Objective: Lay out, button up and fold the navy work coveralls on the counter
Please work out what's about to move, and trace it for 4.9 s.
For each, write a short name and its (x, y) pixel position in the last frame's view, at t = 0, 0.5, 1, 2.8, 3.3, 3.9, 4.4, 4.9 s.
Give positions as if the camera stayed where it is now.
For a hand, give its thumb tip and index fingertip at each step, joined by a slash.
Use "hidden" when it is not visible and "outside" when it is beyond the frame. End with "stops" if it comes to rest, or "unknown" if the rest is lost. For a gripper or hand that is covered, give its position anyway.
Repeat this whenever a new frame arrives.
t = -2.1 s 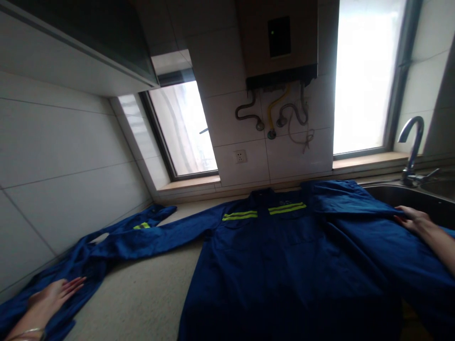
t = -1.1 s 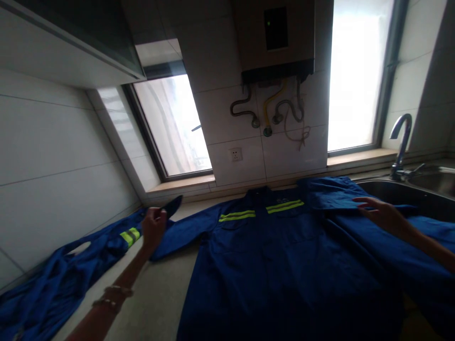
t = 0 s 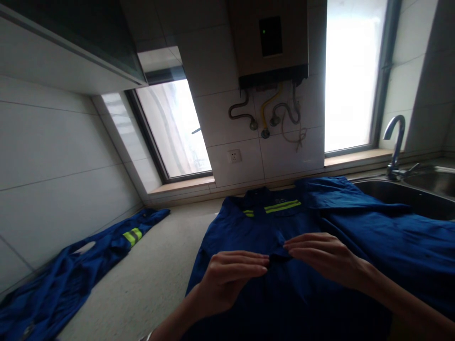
left hand: (253, 276)/(273, 274) (261, 260)/(271, 264) (270, 246)/(273, 243) unknown
right hand: (303, 261)/(289, 258) (290, 260)/(279, 254) (289, 254)/(282, 243) (416, 200)/(412, 211) (380, 189)/(378, 201) (301, 245)/(286, 245) (271, 262)/(255, 258) (247, 263)/(237, 260)

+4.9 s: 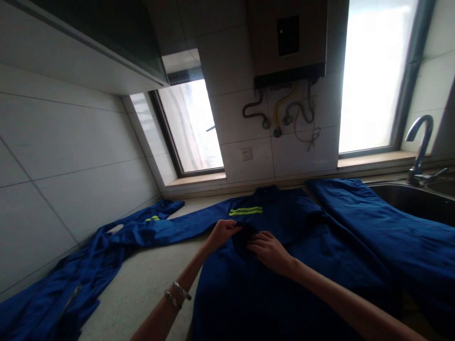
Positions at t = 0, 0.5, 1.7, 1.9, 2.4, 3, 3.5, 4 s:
left hand: (241, 229)/(237, 234) (276, 236)/(278, 242) (281, 247)/(293, 250) (283, 249)/(296, 251) (281, 253)/(297, 253) (294, 269)/(290, 256) (289, 259)/(286, 259) (284, 255)/(284, 258)
right hand: (257, 252)/(247, 249) (299, 263)/(283, 259) (313, 262)/(295, 252) (314, 261)/(296, 257) (314, 259)/(297, 258) (307, 257)/(290, 251) (295, 255)/(289, 254) (292, 254)/(286, 254)

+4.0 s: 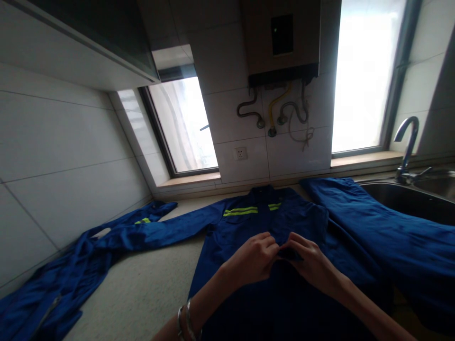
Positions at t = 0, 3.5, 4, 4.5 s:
navy work jacket with reflective chest stripes: (277, 260) (275, 250) stops

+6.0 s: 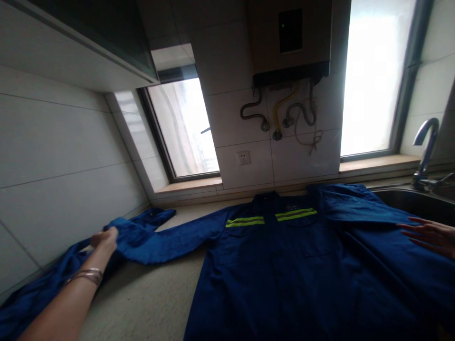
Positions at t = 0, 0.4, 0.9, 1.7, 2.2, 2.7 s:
navy work jacket with reflective chest stripes: (283, 265) (284, 269) (289, 274) stops
left hand: (119, 225)/(122, 226) (248, 198)/(250, 186) (238, 255)/(247, 227) (220, 242)/(213, 237) unknown
right hand: (424, 226)/(411, 222) (380, 226)/(367, 219) (337, 242)/(330, 232) (311, 220)/(312, 223) (332, 233)/(334, 233) (336, 235)/(339, 235)

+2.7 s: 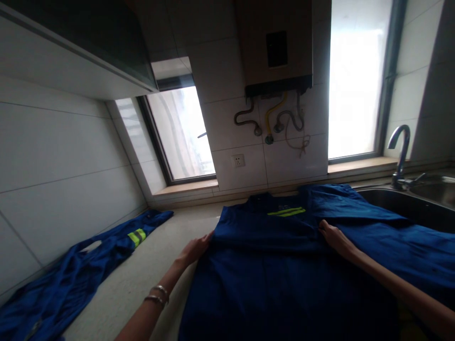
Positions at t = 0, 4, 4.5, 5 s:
left hand: (205, 243)/(213, 235) (227, 181)/(228, 175) (216, 234)/(216, 228) (222, 239)/(217, 229)
right hand: (320, 230)/(322, 230) (268, 250)/(259, 238) unknown

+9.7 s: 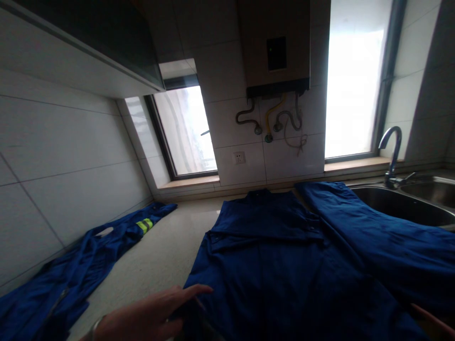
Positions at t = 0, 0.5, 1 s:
navy work jacket with reflective chest stripes: (276, 263) (272, 254) (270, 249)

